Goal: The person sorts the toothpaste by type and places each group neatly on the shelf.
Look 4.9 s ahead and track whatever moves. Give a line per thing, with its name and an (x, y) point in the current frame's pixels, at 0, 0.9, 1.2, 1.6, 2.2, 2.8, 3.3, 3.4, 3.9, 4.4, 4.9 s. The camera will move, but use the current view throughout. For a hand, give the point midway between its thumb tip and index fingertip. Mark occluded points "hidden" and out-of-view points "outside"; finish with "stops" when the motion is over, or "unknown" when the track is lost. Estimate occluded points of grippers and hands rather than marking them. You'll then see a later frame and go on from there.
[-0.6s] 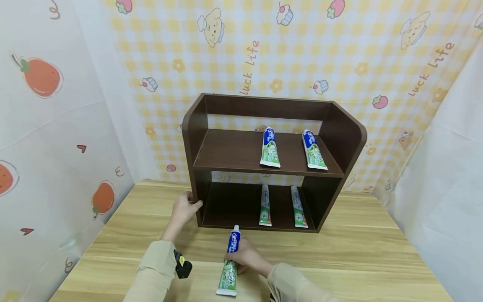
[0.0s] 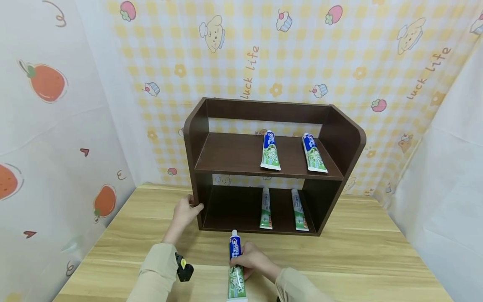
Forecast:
blue and green toothpaste tube: (236, 268) (243, 257) (242, 241) (238, 217) (238, 186) (232, 164) (226, 151) stops
right hand: (231, 268) (239, 249) (236, 231) (233, 208) (233, 178) (227, 159) (224, 146) (224, 143) (224, 142) (226, 144) (230, 155)

